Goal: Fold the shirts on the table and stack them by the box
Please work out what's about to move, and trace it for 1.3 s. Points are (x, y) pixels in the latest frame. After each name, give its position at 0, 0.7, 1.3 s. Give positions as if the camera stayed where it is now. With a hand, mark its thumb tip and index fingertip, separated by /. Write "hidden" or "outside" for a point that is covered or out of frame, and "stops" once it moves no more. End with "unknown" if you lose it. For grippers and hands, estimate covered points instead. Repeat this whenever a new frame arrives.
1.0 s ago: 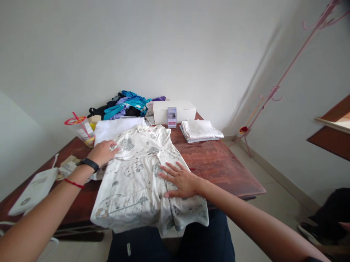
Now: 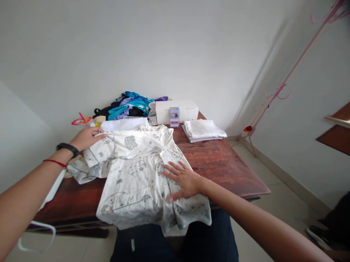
left hand: (110, 134)/(103, 135) (161, 149)/(159, 143) (167, 155)/(174, 154)
right hand: (171, 200)/(161, 172) (167, 169)/(165, 167) (182, 184)/(183, 171)

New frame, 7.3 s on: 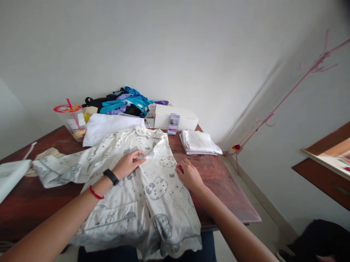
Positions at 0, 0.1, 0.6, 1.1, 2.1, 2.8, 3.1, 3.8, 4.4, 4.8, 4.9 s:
left hand: (146, 160)/(145, 157) (146, 160)/(144, 158) (145, 163)/(145, 160) (146, 162)/(146, 160) (144, 162)/(144, 165) (144, 161)/(144, 164) (143, 162)/(144, 163) (146, 161)/(147, 158) (161, 148)/(167, 151) (168, 145)/(164, 144) (168, 143)/(164, 142)
right hand: (177, 169)/(175, 169) (171, 167)/(169, 163) (155, 152)/(158, 142) (160, 135)/(163, 133) (163, 136)/(161, 136) (157, 135)/(158, 134) (158, 133)/(158, 132) (187, 198)/(185, 199) (191, 217)/(195, 223) (194, 214)/(198, 225) (195, 216)/(198, 226)

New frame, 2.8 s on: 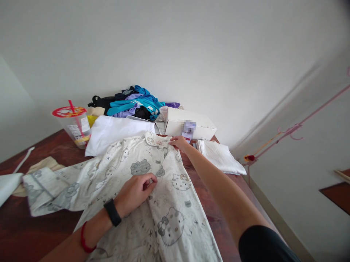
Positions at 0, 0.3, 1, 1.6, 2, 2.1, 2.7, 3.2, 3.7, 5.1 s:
white Hello Kitty print long-sleeved shirt: (149, 204) (148, 204) (149, 211) (147, 205) (147, 203) (146, 202) (146, 200) (147, 200) (149, 208) (143, 225)
left hand: (156, 183)/(156, 185) (154, 183)/(155, 183) (159, 182)/(159, 177) (175, 162)/(182, 166) (182, 158)/(178, 156) (182, 155)/(176, 154) (175, 149)/(171, 147) (179, 144)/(175, 145) (188, 176)/(190, 165) (186, 206)/(191, 192)
right hand: (169, 144)/(170, 142) (171, 142)/(170, 141) (213, 246)/(210, 245) outside outside outside outside outside outside outside/(203, 229)

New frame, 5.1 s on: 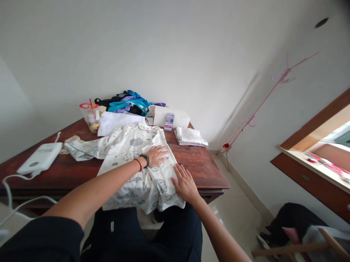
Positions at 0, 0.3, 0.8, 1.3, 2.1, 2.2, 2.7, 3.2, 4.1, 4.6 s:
white Hello Kitty print long-sleeved shirt: (139, 167) (143, 175) (142, 171) (141, 166) (140, 165) (141, 164) (147, 166) (148, 163) (148, 162) (152, 159)
left hand: (166, 159)/(169, 153) (163, 155)/(162, 148) (157, 156)/(157, 150) (107, 173)/(100, 163) (108, 173)/(103, 162) (108, 178)/(104, 163) (128, 174)/(129, 162) (121, 157)/(128, 149) (127, 130)/(122, 128) (145, 121)/(144, 123)
right hand: (173, 179)/(174, 167) (173, 179)/(174, 167) (175, 163)/(174, 165) (180, 158)/(179, 165) (180, 158)/(180, 166) (180, 158)/(179, 165) (134, 179)/(136, 184) (143, 179)/(149, 183) (145, 180)/(149, 183) (147, 186)/(152, 186)

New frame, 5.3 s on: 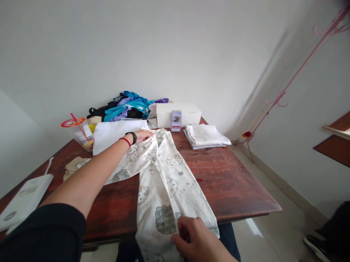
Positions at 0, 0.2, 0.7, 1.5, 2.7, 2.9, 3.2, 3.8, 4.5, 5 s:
left hand: (156, 134)/(156, 134) (154, 137)/(155, 132) (155, 135)/(155, 130) (150, 132)/(151, 130) (142, 131)/(144, 132) (144, 132)/(141, 133) (145, 134)/(140, 135) (138, 140)/(134, 137) (132, 144)/(126, 149) (128, 158)/(135, 147)
right hand: (177, 238)/(181, 243) (178, 238)/(180, 244) (180, 231)/(184, 241) (158, 163)/(163, 163) unknown

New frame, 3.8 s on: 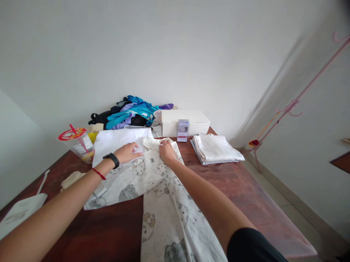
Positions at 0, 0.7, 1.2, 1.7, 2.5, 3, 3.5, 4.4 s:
white Hello Kitty print long-sleeved shirt: (170, 196) (172, 206) (172, 211) (177, 221) (176, 215) (174, 212) (175, 222) (174, 205)
left hand: (143, 153)/(138, 148) (136, 159)/(129, 164) (133, 185)/(141, 167) (156, 196)/(157, 174) (154, 212)/(152, 188) unknown
right hand: (161, 145)/(160, 143) (151, 196)/(151, 166) (167, 186)/(161, 164) (167, 183)/(168, 163) (175, 178)/(168, 168) (176, 176)/(169, 166) (179, 181)/(178, 178) (171, 180)/(177, 183)

